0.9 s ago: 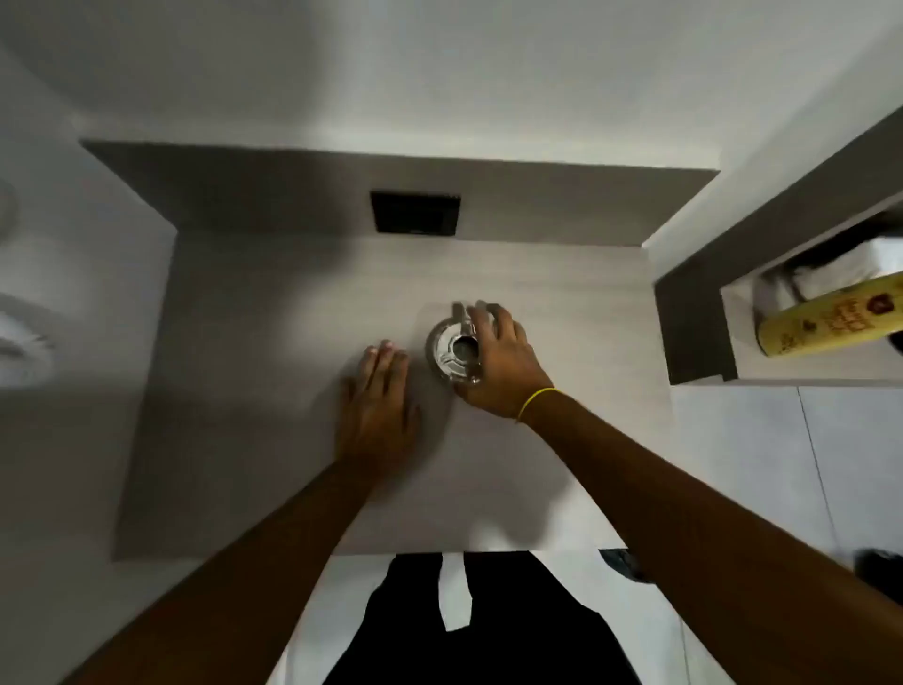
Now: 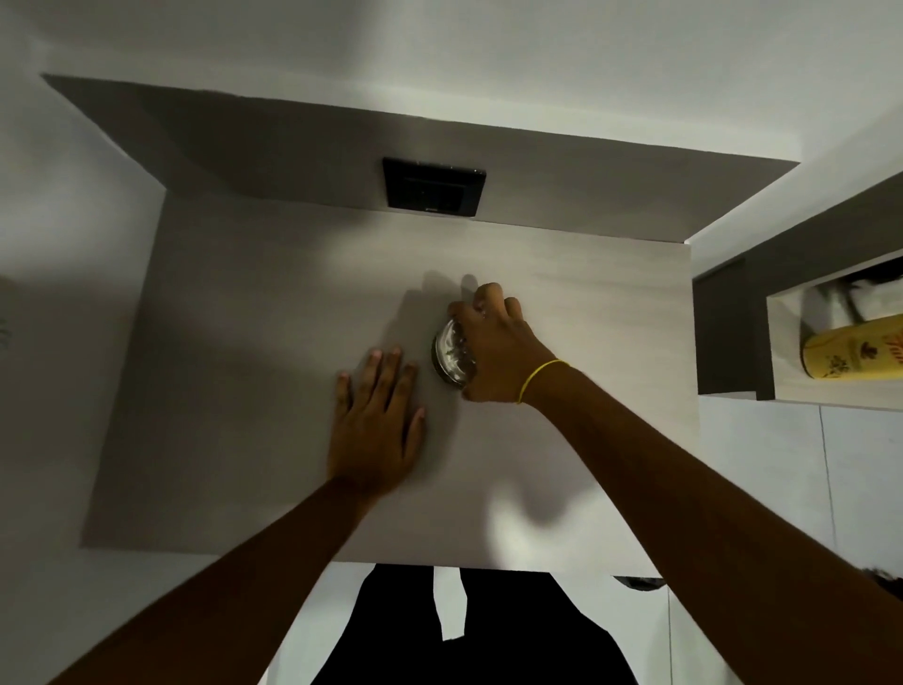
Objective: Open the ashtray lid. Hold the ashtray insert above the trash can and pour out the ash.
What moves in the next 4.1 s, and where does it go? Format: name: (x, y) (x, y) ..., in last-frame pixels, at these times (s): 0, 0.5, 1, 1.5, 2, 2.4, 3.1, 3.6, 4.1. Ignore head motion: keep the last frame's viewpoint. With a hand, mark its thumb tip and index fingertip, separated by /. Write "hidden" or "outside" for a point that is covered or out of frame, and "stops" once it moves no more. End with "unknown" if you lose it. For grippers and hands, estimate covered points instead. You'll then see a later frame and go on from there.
metal ashtray lid with center hole: (457, 349) (540, 360) (559, 365) stops
round metal ashtray bowl: hidden (466, 354) (466, 354) (542, 366) (759, 571) (685, 553) (668, 550) (680, 563) (709, 477)
left hand: (416, 408)/(405, 362) (413, 411)/(403, 365) (456, 458)/(457, 408) (523, 490)/(547, 452) (522, 492)/(542, 455) (582, 500)/(598, 480) (581, 509)/(544, 480) (551, 495)/(552, 471) (526, 499)/(545, 459)
right hand: (462, 394)/(455, 310) (522, 396)/(559, 317) (493, 352)/(500, 311) (584, 371)/(576, 345) (761, 580)/(800, 566) (699, 564)/(698, 516) (685, 548)/(671, 512) (697, 579)/(712, 571) (712, 503)/(741, 506)

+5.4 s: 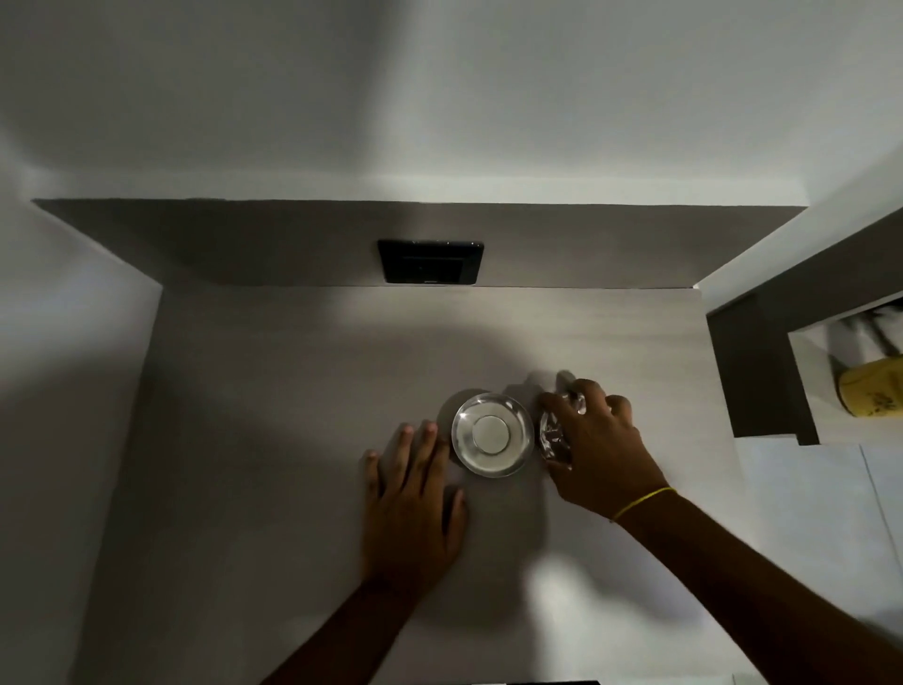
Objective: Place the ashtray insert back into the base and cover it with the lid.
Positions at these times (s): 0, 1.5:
metal ashtray lid with center hole: (560, 431) (471, 442)
right hand: (545, 468)/(543, 403) (463, 480)/(461, 384)

